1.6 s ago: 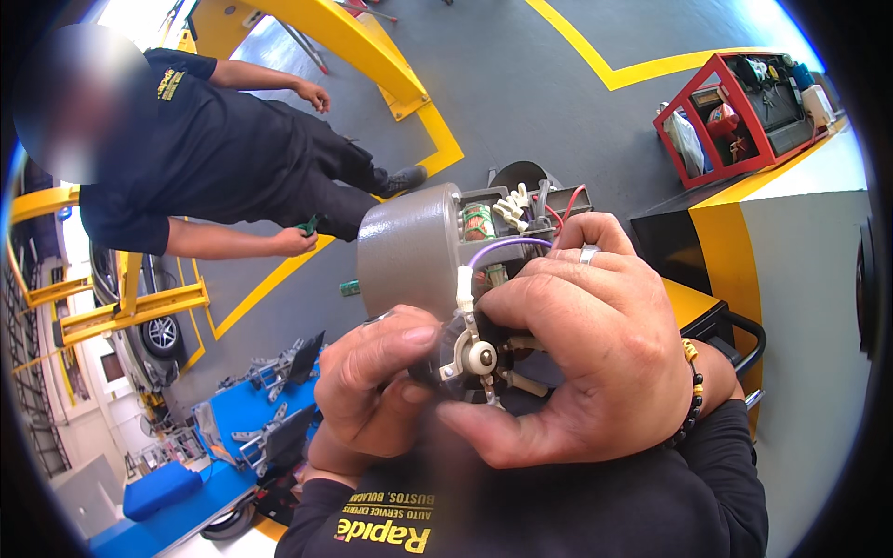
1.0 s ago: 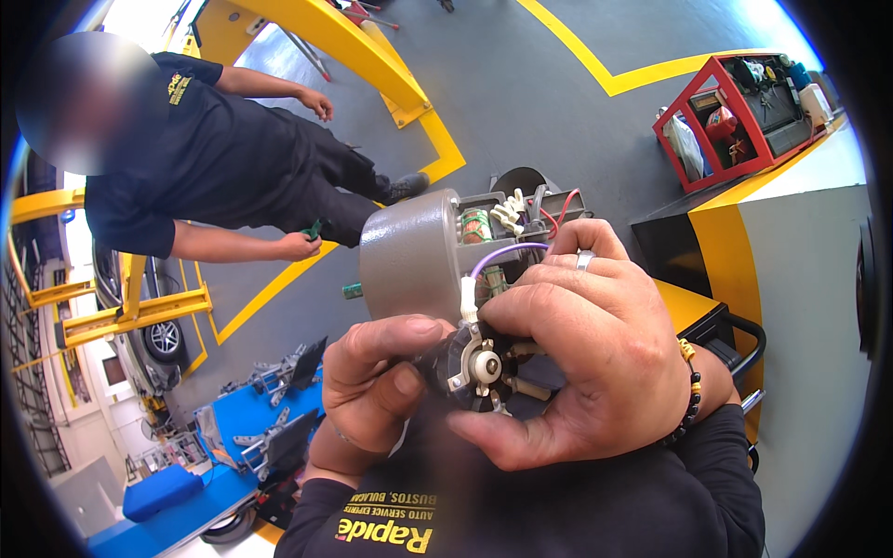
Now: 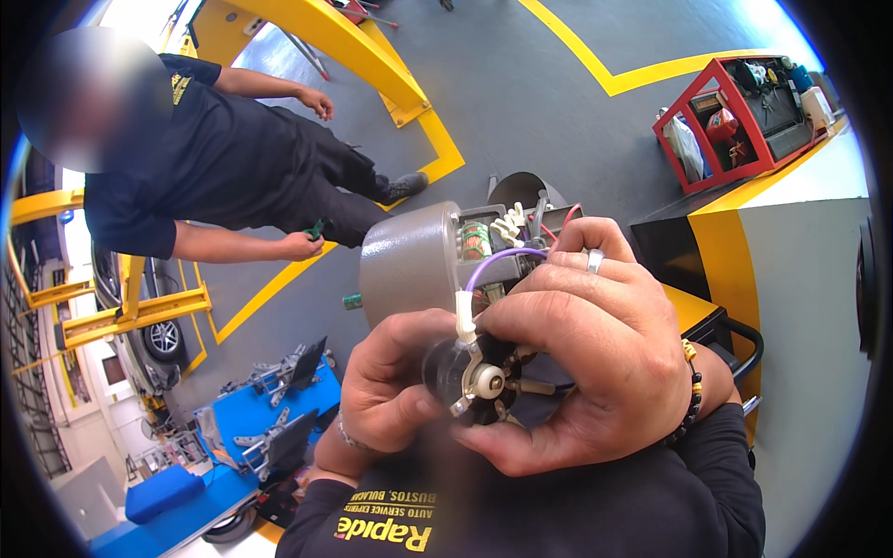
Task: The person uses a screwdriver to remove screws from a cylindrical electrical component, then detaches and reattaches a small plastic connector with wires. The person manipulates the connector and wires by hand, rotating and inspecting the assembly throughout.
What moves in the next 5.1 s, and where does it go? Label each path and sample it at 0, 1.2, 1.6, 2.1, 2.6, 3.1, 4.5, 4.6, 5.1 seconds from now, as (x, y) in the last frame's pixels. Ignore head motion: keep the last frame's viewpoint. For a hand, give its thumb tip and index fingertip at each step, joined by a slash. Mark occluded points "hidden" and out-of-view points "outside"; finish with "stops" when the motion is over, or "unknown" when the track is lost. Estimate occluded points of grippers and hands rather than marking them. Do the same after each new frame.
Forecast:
round black rotary switch with wires: (477, 378) (479, 320) (490, 243) (605, 172) (582, 253) (577, 252) (580, 238) (577, 235) (603, 189)
left hand: (440, 406)/(452, 317) (472, 320)/(426, 294) (448, 262)/(465, 216) (569, 185)/(628, 137) (554, 253)/(620, 231) (570, 276)/(625, 231) (565, 231)/(632, 185) (556, 217)/(620, 174) (597, 301)/(598, 114)
right hand: (469, 417)/(499, 332) (446, 408)/(510, 276) (530, 166)/(495, 164) (651, 170)/(587, 137) (573, 292)/(564, 231) (549, 272)/(538, 189) (619, 191)/(559, 148) (623, 184)/(562, 140) (647, 172)/(588, 153)

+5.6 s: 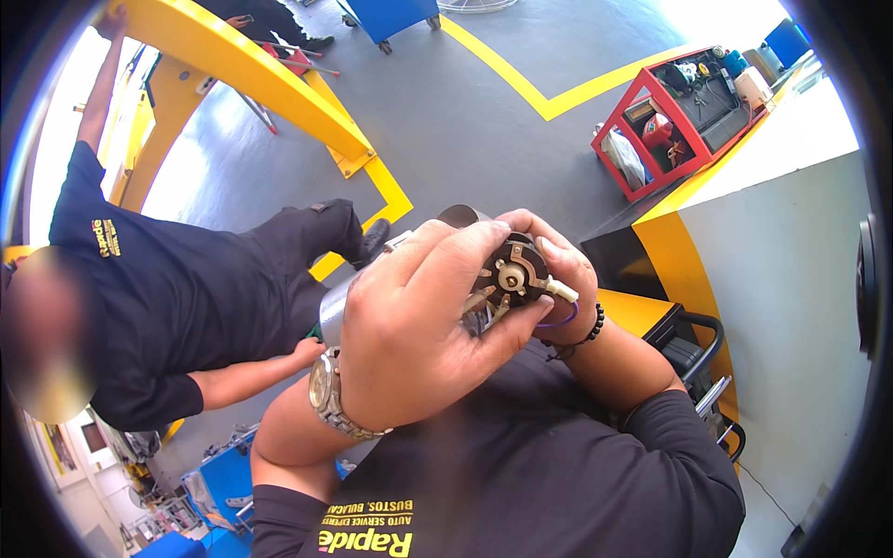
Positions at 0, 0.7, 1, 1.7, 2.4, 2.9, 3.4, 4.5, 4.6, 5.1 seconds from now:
round black rotary switch with wires: (512, 275) (523, 288) (532, 299) (515, 281) (526, 297) (533, 310) (527, 306) (514, 287) stops
left hand: (526, 306)/(506, 226) (520, 312)/(515, 242) (529, 317)/(535, 257) (535, 315)/(505, 245) (533, 322)/(525, 254) (526, 338)/(530, 277) (531, 334)/(524, 271) (527, 317)/(503, 251) stops
right hand: (552, 237)/(492, 227) (551, 228)/(499, 234) (553, 238)/(500, 236) (555, 299)/(490, 239) (581, 273)/(499, 260) (543, 314)/(511, 276) (530, 300)/(539, 273) (557, 257)/(489, 245) (557, 253)/(489, 245) (555, 228)/(492, 245)

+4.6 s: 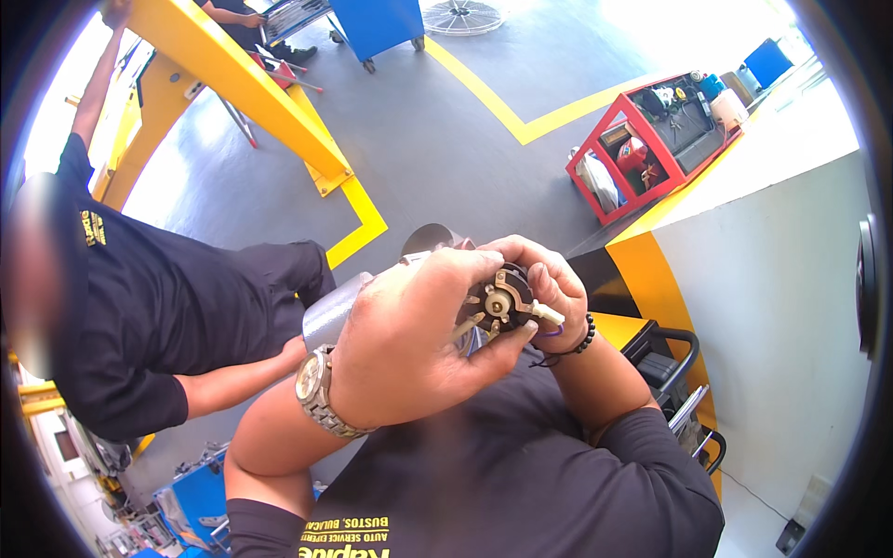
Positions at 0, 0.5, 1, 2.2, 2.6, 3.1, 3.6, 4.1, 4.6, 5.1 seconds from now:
round black rotary switch with wires: (501, 300) (501, 299) (509, 314) (502, 297) (502, 296) (402, 331) (326, 330) (353, 288) (353, 298) (358, 355)
left hand: (513, 331)/(491, 265) (515, 330)/(489, 265) (521, 345)/(512, 285) (479, 315)/(491, 269) (475, 316)/(490, 265) (411, 349)/(410, 282) (352, 343)/(324, 296) (370, 329)/(365, 257) (374, 335)/(360, 262) (347, 386)/(350, 327)
right hand: (543, 269)/(476, 263) (541, 246)/(479, 263) (550, 279)/(465, 282) (520, 300)/(481, 252) (521, 303)/(473, 241) (418, 322)/(416, 263) (428, 400)/(410, 375) (417, 549)/outside (352, 522)/(343, 510) (368, 400)/(370, 358)

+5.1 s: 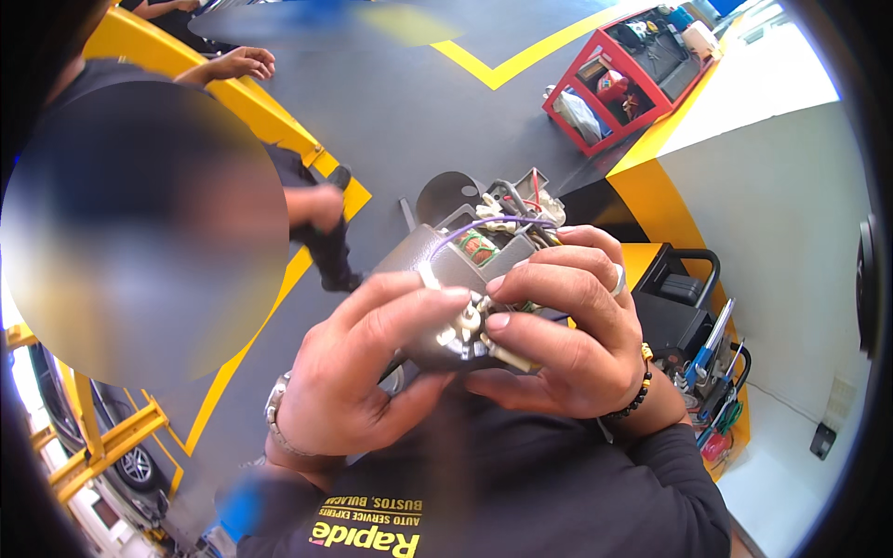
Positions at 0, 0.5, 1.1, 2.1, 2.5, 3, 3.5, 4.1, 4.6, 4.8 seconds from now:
round black rotary switch with wires: (465, 329) (506, 370) (521, 363) (446, 348) (389, 294) (398, 263) (422, 271) (431, 286) (474, 316) (492, 315)
left hand: (448, 370)/(459, 296) (511, 428)/(485, 361) (522, 413)/(515, 342) (465, 368)/(438, 318) (389, 315)/(380, 253) (393, 289)/(388, 214) (413, 324)/(416, 234) (425, 307)/(433, 264) (477, 336)/(478, 285) (491, 334)/(489, 278)
right hand: (477, 379)/(500, 328) (522, 387)/(538, 351) (536, 393)/(549, 349) (505, 360)/(500, 346) (698, 319)/(719, 309) (704, 392)/(710, 395) (731, 401)/(734, 402) (802, 420)/(804, 415) (679, 327)/(693, 303) (564, 323)/(567, 303)

